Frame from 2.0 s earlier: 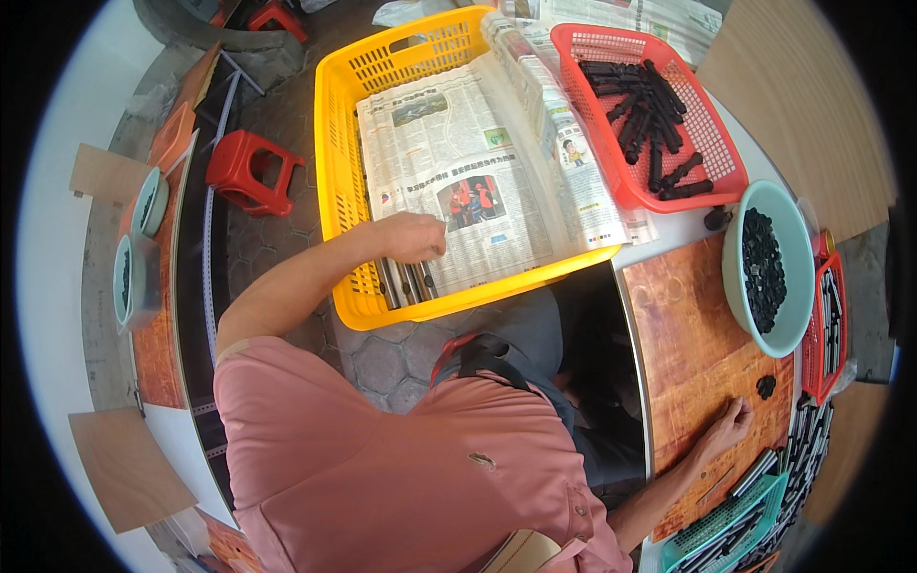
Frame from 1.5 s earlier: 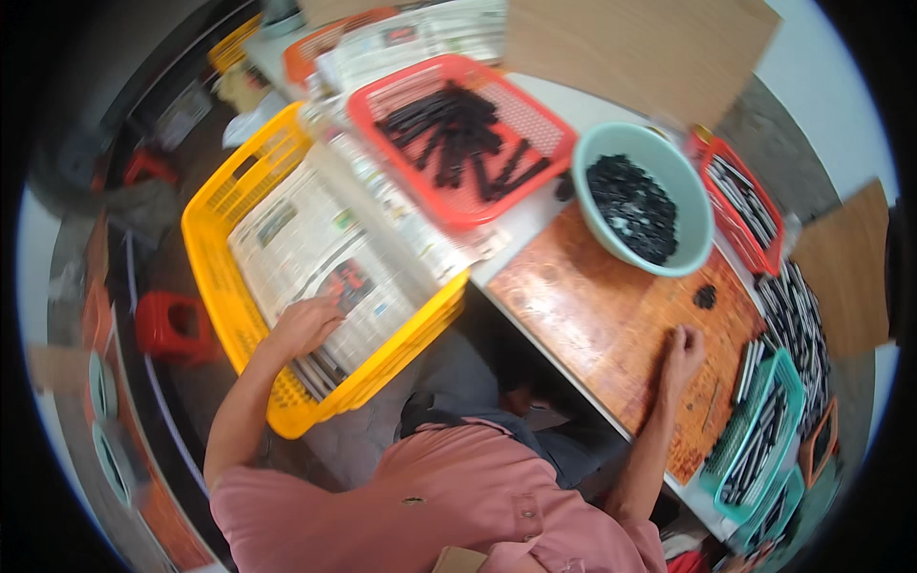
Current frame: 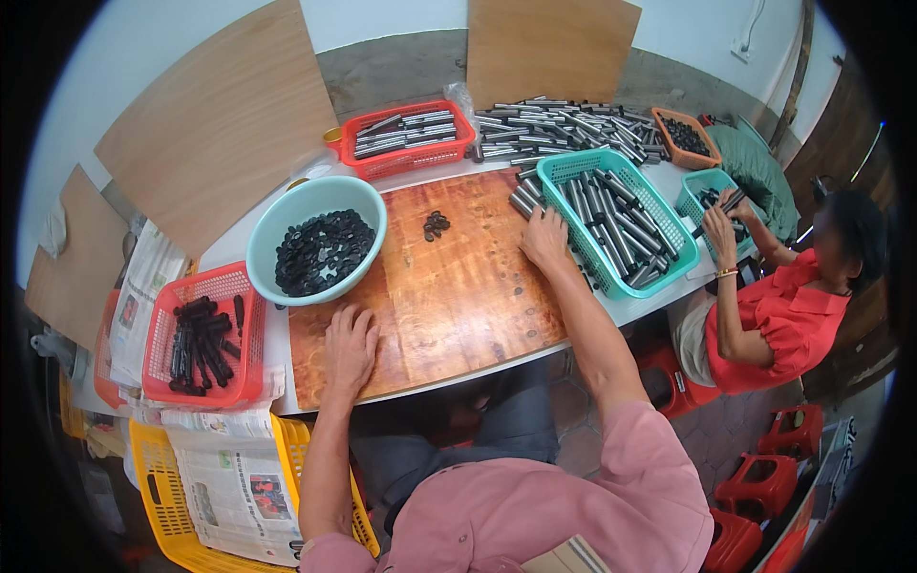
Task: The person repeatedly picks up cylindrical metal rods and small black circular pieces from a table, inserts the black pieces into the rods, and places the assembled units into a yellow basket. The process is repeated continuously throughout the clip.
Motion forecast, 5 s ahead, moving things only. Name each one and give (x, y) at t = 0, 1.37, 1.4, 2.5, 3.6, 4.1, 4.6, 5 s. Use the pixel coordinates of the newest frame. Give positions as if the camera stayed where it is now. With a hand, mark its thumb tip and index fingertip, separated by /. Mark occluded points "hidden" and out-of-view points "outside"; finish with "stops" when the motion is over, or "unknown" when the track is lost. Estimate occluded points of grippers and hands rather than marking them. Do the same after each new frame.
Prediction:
silver metal tube with black end: hidden (530, 257) (517, 255) (499, 276) (509, 277) stops
left hand: (374, 330)/(368, 313) (368, 309)/(365, 300) (368, 310)/(365, 301) (366, 322)/(363, 309) (384, 324)/(377, 309) (381, 324)/(375, 308) stops
right hand: (529, 228)/(539, 213) (525, 269)/(538, 265) (524, 274)/(535, 269) (513, 294)/(521, 278) (524, 293)/(535, 281) stops

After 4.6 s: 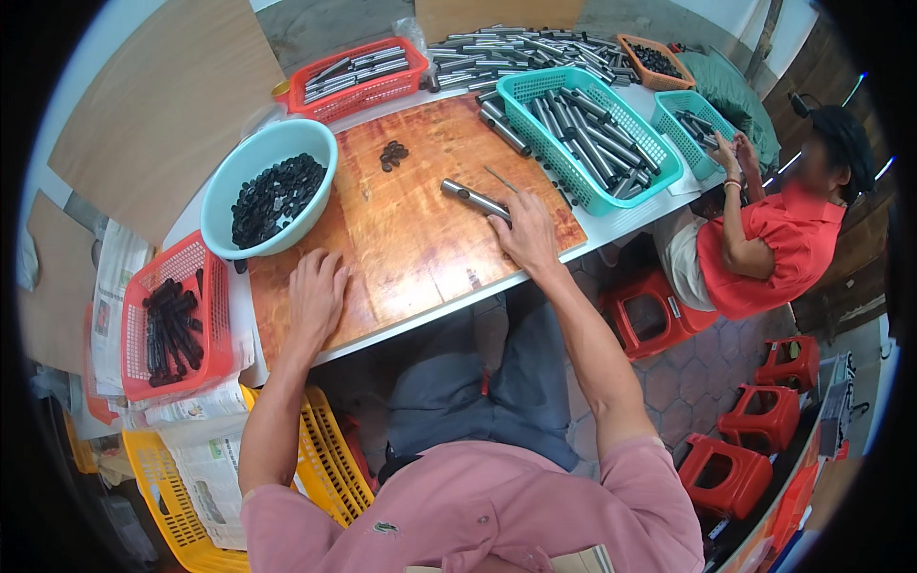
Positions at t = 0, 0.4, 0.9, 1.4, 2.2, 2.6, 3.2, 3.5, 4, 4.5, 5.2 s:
silver metal tube with black end: (477, 199) (477, 199) (478, 199) (478, 199) (476, 195) (474, 191) (475, 195) (465, 204) (471, 183) (448, 192) (406, 170)
left hand: (344, 272)/(336, 254) (341, 271)/(334, 252) (344, 270)/(336, 253) (344, 269)/(336, 253) (345, 268)/(336, 251) (350, 268)/(333, 239) (350, 275)/(332, 245) (346, 280)/(329, 249) (389, 258)/(390, 233) (430, 198)/(446, 194) (398, 175)/(416, 168)
right hand: (495, 218)/(506, 205) (495, 218)/(506, 205) (496, 218)/(507, 205) (496, 217)/(508, 204) (494, 214)/(505, 203) (492, 212)/(502, 199) (496, 215)/(504, 199) (487, 221)/(492, 199) (492, 199)/(499, 179) (462, 179)/(453, 160) (435, 147)/(432, 147)

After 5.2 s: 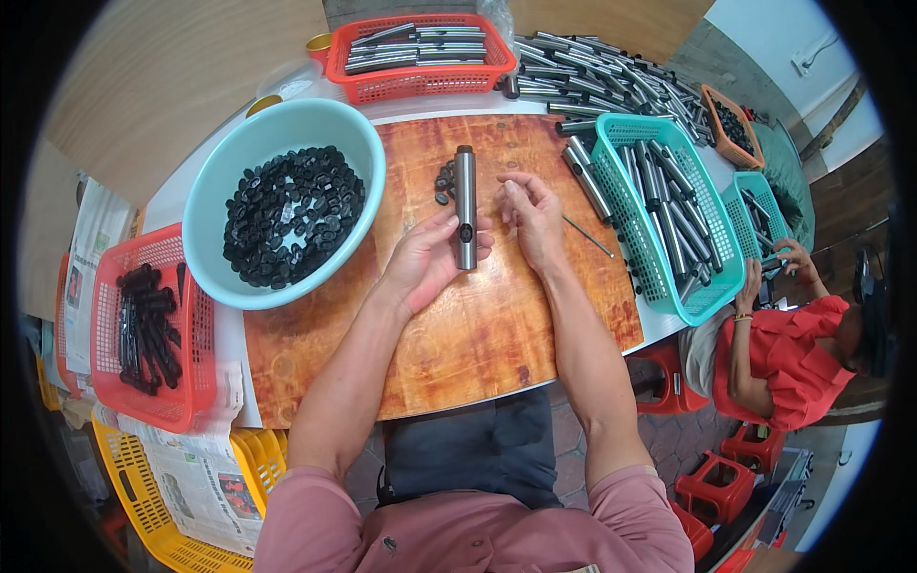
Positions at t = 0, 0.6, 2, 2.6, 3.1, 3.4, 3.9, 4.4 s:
silver metal tube with black end: (466, 208) (404, 178) (428, 185) (431, 189) (436, 191) (438, 193) (440, 196) (455, 201)
small black oval piece: hidden hidden hidden (487, 214) (494, 217) (495, 219) (489, 211) (461, 225)
left hand: (455, 214)/(477, 206) (392, 190)/(415, 173) (418, 194)/(436, 184) (420, 192)/(439, 186) (426, 194)/(445, 190) (430, 197)/(448, 194) (436, 201)/(451, 194) (452, 207)/(460, 194)
right hand: (506, 183)/(499, 178) (459, 205)/(469, 161) (495, 210)/(500, 202) (495, 213)/(492, 207) (496, 223)/(501, 208) (499, 225)/(503, 210) (495, 222)/(497, 203) (472, 235)/(472, 215)

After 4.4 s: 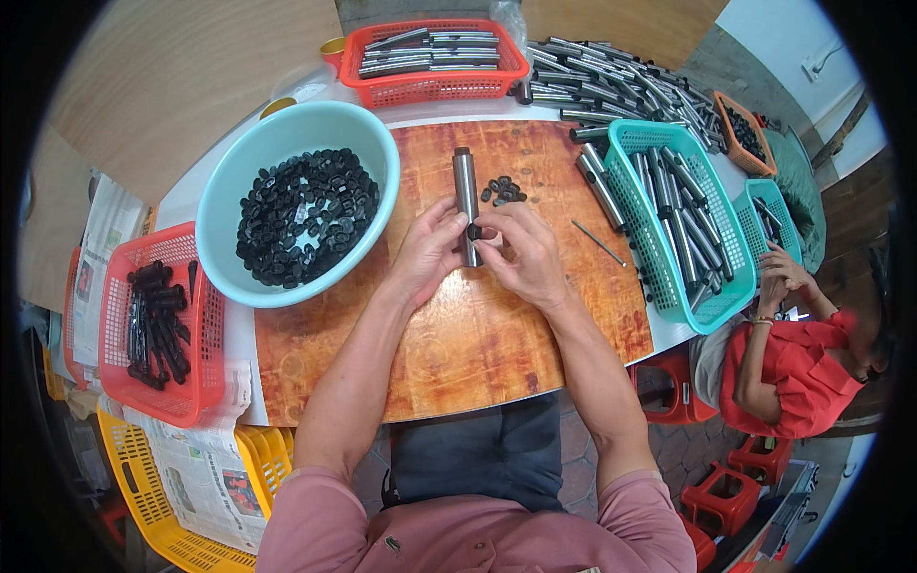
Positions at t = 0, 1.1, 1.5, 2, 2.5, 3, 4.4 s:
silver metal tube with black end: (467, 206) (469, 210) (468, 211) (478, 222) (501, 230) (498, 235) (468, 233)
left hand: (464, 212)/(473, 199) (471, 221)/(478, 204) (473, 224)/(482, 202) (483, 233)/(495, 223) (504, 248)/(513, 247) (502, 247)/(514, 247) (474, 218)/(476, 194)
right hand: (484, 241)/(484, 220) (476, 241)/(481, 225) (477, 244)/(479, 226) (494, 212)/(497, 187) (509, 205)/(506, 188) (506, 207)/(502, 191) (488, 248)/(496, 236)

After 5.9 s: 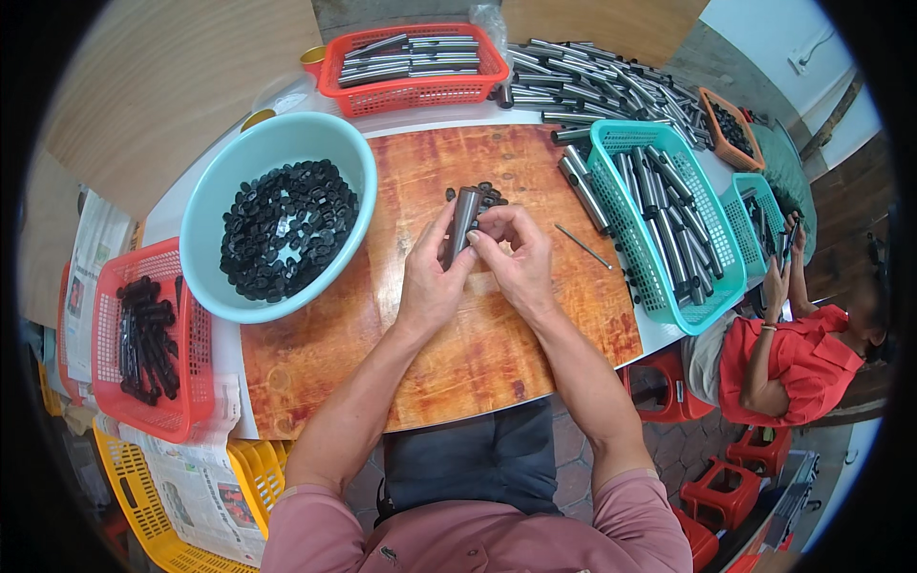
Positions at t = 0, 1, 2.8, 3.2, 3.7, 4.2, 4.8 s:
silver metal tube with black end: (460, 229) (465, 261) (490, 262) (498, 290) (497, 292) (491, 300) (491, 302)
left hand: (477, 249)/(459, 200) (476, 246)/(483, 232) (496, 279)/(496, 257) (495, 304)/(499, 282) (493, 306)/(496, 285) (494, 311)/(495, 288) (493, 314)/(494, 294)
right hand: (473, 236)/(484, 221) (486, 221)/(496, 227) (518, 248)/(513, 235) (521, 293)/(517, 275) (514, 288)/(512, 275) (494, 236)/(501, 236) (501, 239)/(506, 242)

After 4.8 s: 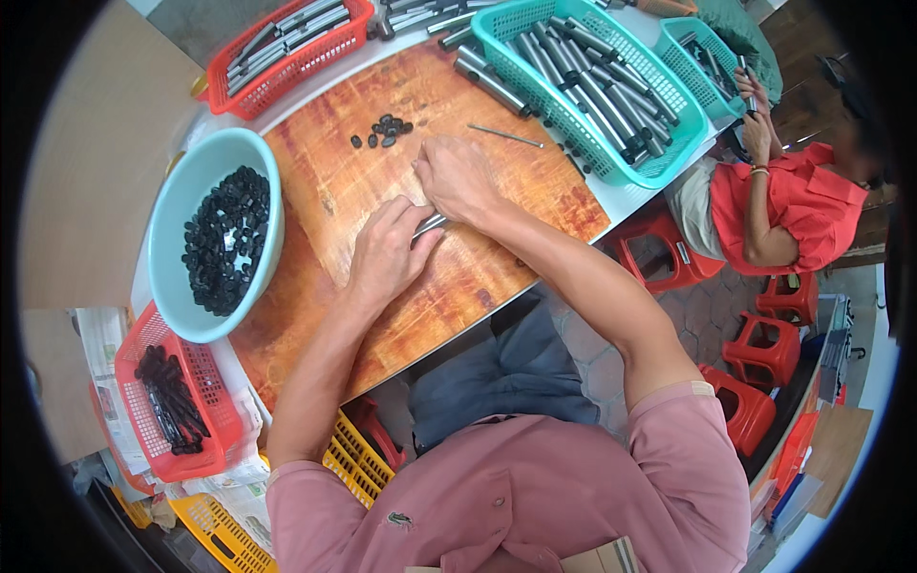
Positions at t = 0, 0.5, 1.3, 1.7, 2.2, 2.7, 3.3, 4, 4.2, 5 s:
silver metal tube with black end: (430, 223) (431, 222) (437, 224) (438, 226) (436, 207) (382, 217) (404, 225) (413, 222) (415, 223) (397, 221)
left hand: (436, 235)/(429, 215) (438, 232)/(430, 212) (443, 234)/(435, 214) (443, 235)/(437, 216) (437, 220)/(427, 199) (359, 184)/(397, 186) (389, 189)/(418, 202) (398, 195)/(430, 183) (385, 192)/(431, 181) (364, 183)/(407, 189)
right hand: (421, 161)/(430, 162) (425, 164)/(436, 165) (436, 167)/(449, 163) (432, 173)/(447, 160) (438, 143)/(450, 149) (451, 138)/(459, 159) (448, 138)/(448, 161) (445, 142)/(448, 164) (445, 145)/(449, 167) (441, 149)/(449, 169)

